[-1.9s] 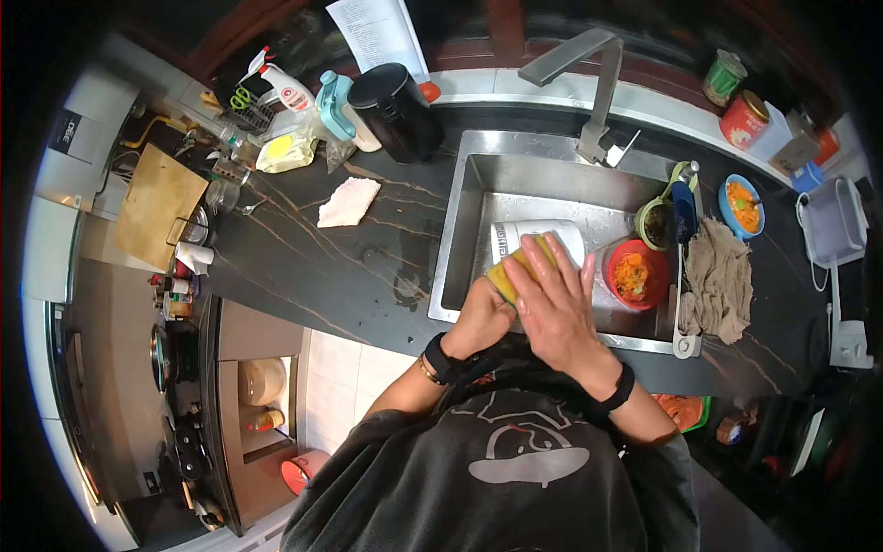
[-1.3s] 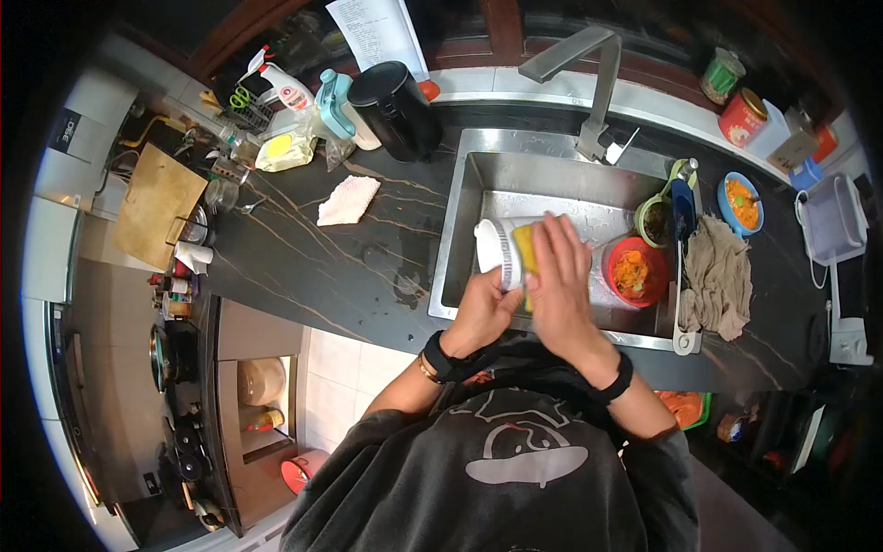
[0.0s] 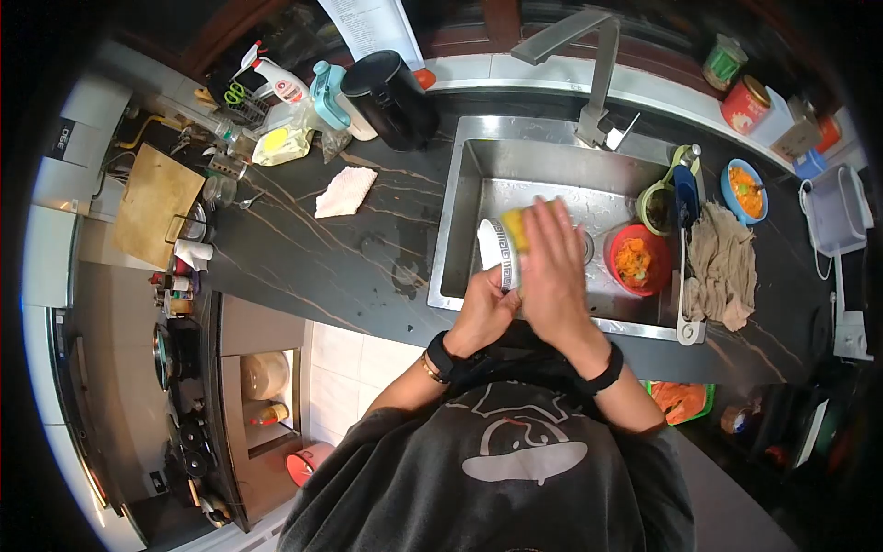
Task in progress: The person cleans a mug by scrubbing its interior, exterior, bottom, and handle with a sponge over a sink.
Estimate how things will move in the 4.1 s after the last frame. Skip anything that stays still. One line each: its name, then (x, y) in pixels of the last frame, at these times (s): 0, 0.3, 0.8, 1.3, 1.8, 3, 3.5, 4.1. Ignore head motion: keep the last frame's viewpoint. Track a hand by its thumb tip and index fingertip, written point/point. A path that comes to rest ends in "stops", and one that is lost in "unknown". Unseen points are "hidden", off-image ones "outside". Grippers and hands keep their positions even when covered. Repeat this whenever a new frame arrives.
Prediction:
white mug with patterned rim: (504, 251) (495, 249) (502, 251) (514, 250) (534, 246) (526, 243) (510, 253) (510, 258)
yellow and green sponge: (517, 235) (508, 243) (521, 239) (540, 227) (577, 239) (524, 277) (525, 279) (542, 270)
left hand: (530, 284)/(534, 270) (533, 287)/(537, 274) (534, 294)/(538, 284) (531, 284)/(534, 269) (530, 289)/(535, 269) (536, 303)/(543, 287) (530, 307)/(537, 291) (522, 300)/(529, 281)
right hand: (526, 254)/(533, 208) (528, 256)/(533, 212) (531, 253)/(535, 216) (549, 237)/(555, 198) (587, 221)/(561, 203) (537, 315)/(516, 287) (547, 309)/(525, 288) (553, 300)/(534, 284)

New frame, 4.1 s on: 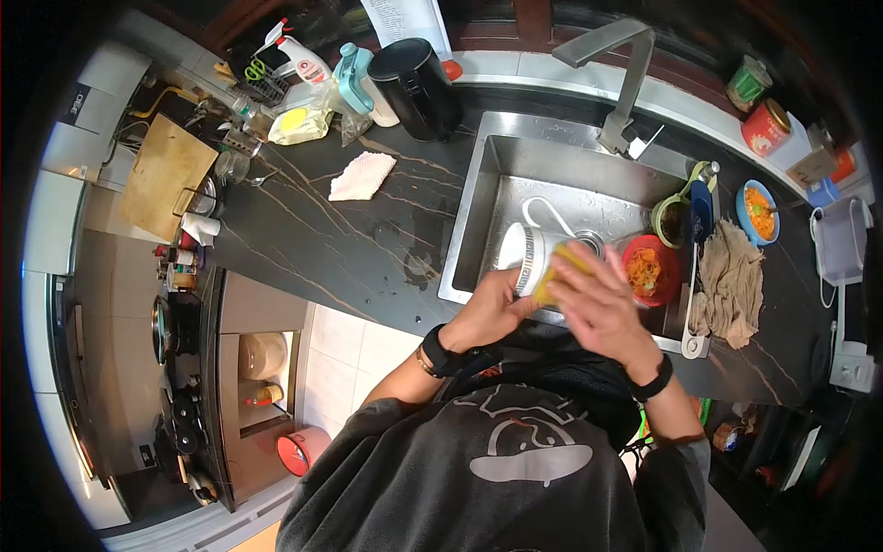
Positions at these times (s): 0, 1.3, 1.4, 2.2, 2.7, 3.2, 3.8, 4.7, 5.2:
white mug with patterned rim: (531, 257) (531, 250) (539, 261) (540, 260) (551, 258) (550, 259) (555, 242) (546, 236) (542, 236)
yellow and green sponge: (563, 272) (554, 259) (582, 259) (586, 265) (589, 292) (587, 283) (596, 274) (597, 299) (586, 290)
left hand: (539, 300)/(548, 281) (550, 305)/(553, 297) (550, 298)/(551, 287) (543, 299)/(552, 288) (538, 300)/(558, 283) (541, 306)/(561, 284) (569, 291)/(575, 264) (532, 285)/(544, 261) (529, 285)/(555, 262)
right hand: (571, 303)/(555, 285) (551, 285)/(554, 251) (574, 274)/(582, 241) (579, 279)/(585, 249) (595, 258)/(601, 245) (593, 236)/(575, 227) (589, 251)/(598, 216) (590, 274)/(596, 255) (576, 263)/(580, 254)

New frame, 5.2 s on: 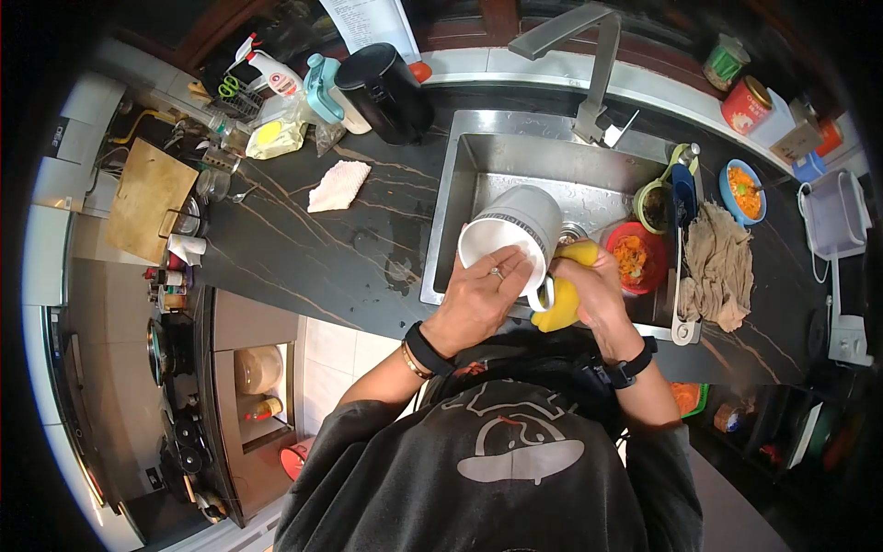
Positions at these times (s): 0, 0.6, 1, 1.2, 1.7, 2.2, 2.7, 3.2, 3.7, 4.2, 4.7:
white mug with patterned rim: (513, 235) (497, 240) (504, 241) (504, 244) (509, 242) (507, 246) (511, 256) (508, 254) (509, 267) (525, 271) (516, 259)
yellow and green sponge: (563, 286) (558, 296) (562, 294) (561, 304) (562, 298) (557, 302) (563, 280) (537, 296) (534, 268) (548, 258) (548, 260)
left hand: (503, 285)/(527, 261) (498, 287)/(501, 266) (500, 298)/(510, 273) (501, 298)/(512, 271) (503, 299)/(522, 275) (505, 298)/(520, 276) (506, 299)/(510, 289) (513, 291)/(514, 284) (521, 309)/(516, 304) (513, 305)/(517, 294) (500, 281)/(509, 270)
right hand: (551, 260)/(555, 249) (550, 268)/(546, 252) (552, 266)/(555, 255) (546, 281)/(548, 262) (550, 274)/(560, 261) (542, 275)/(550, 263) (563, 265)/(567, 250) (523, 261)/(537, 242) (528, 228)/(529, 217) (541, 225)/(528, 217) (544, 219)/(538, 199)

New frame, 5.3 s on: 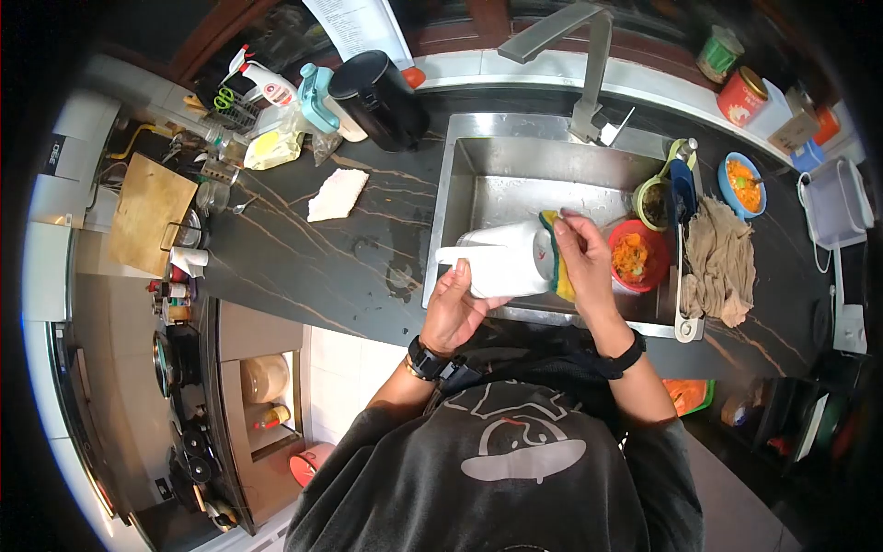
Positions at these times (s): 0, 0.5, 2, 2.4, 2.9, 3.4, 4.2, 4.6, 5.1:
white mug with patterned rim: (504, 261) (494, 265) (460, 253) (501, 250) (551, 253) (525, 252) (477, 258) (471, 260) (482, 242)
yellow and green sponge: (560, 255) (555, 245) (496, 248) (563, 272) (606, 282) (587, 254) (536, 283) (549, 283) (537, 286)
left hand: (461, 258)/(488, 244) (444, 260)/(475, 240) (427, 247)/(449, 241) (466, 247)/(487, 239) (541, 267)/(544, 250) (516, 261)/(529, 244) (479, 286)/(485, 266) (473, 294)/(477, 277) (475, 273)/(481, 256)
right hand: (553, 227)/(555, 217) (549, 269)/(547, 228) (498, 268)/(489, 230) (566, 296)/(554, 252) (607, 311)/(606, 265) (603, 286)/(581, 253) (548, 295)/(532, 263) (551, 294)/(545, 268) (528, 302)/(530, 258)

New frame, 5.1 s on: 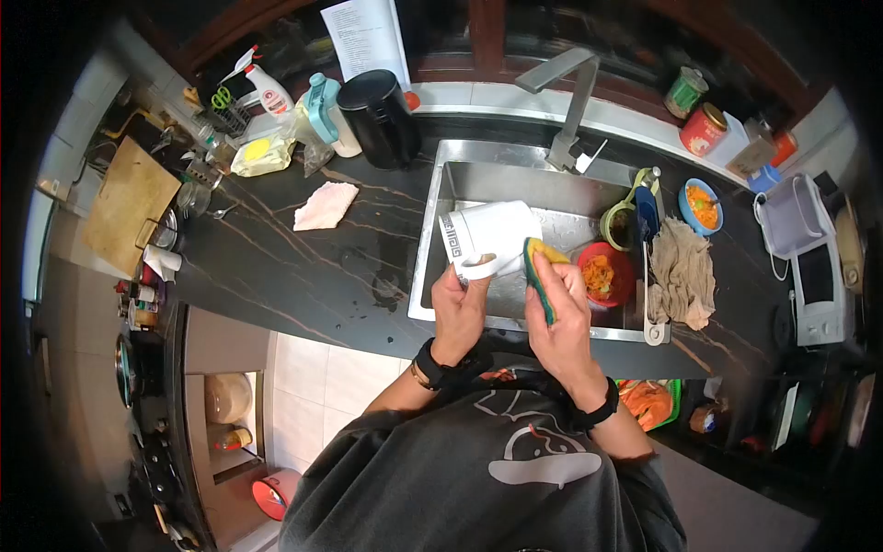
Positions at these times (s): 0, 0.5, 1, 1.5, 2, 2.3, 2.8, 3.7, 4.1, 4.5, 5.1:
white mug with patterned rim: (491, 237) (507, 245) (494, 246) (504, 252) (508, 257) (508, 261) (511, 264) (519, 267) (525, 271) (524, 274) (517, 271)
yellow and green sponge: (541, 272) (558, 255) (544, 270) (552, 267) (549, 293) (550, 298) (560, 301) (574, 303) (582, 314) (571, 294) (554, 300)
left hand: (485, 263)/(488, 251) (506, 264)/(511, 255) (482, 258)/(488, 251) (486, 264)/(494, 253) (493, 268)/(502, 257) (491, 277)/(497, 261) (497, 284)/(501, 272) (501, 291)/(505, 277) (502, 292)/(507, 281) (511, 285)/(519, 278) (497, 269)/(510, 263)
right hand: (532, 288)/(537, 247) (553, 274)/(565, 231) (538, 289)/(546, 249) (550, 275)/(553, 257) (555, 273)/(562, 232) (552, 278)/(569, 233) (549, 292)/(557, 249) (562, 280)/(571, 265) (574, 303)/(576, 276) (565, 291)/(563, 276) (544, 281)/(562, 266)

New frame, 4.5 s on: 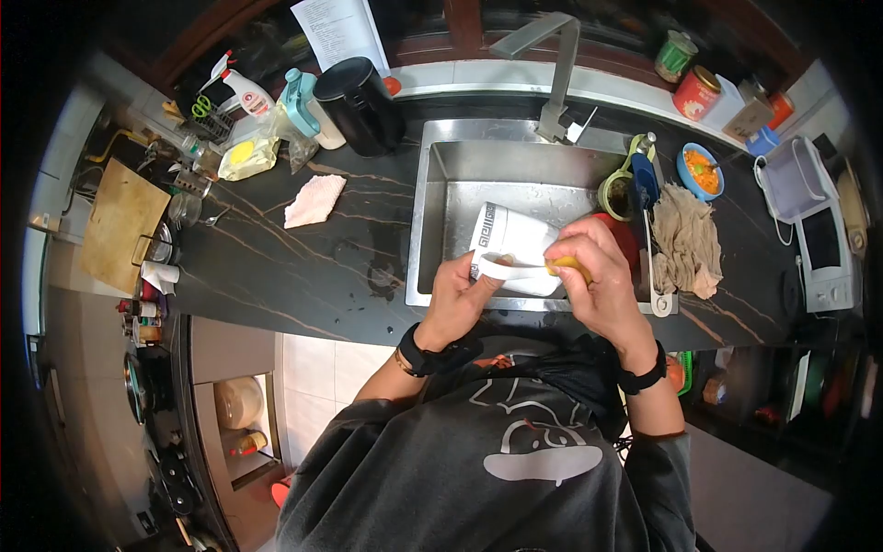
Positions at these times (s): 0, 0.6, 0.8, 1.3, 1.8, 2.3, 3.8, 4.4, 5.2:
white mug with patterned rim: (517, 250) (511, 248) (501, 243) (502, 240) (503, 236) (514, 245) (499, 240) (508, 245) (527, 247)
yellow and green sponge: (568, 268) (551, 276) (550, 276) (551, 278) (550, 267) (563, 261) (548, 260) (558, 263) (555, 284)
left hand: (503, 262)/(512, 255) (488, 247)/(502, 240) (481, 240)/(493, 231) (487, 241)/(500, 233) (488, 240)/(500, 231) (498, 263)/(503, 250) (501, 271)/(506, 261) (513, 282)/(515, 269) (524, 264)/(532, 260)
right hand: (562, 265)/(558, 249) (540, 256)/(557, 238) (537, 254)/(555, 237) (538, 254)/(557, 238) (542, 241)/(558, 232) (567, 222)/(573, 217) (547, 225)/(545, 202) (558, 220)/(546, 210) (551, 260)/(561, 206)

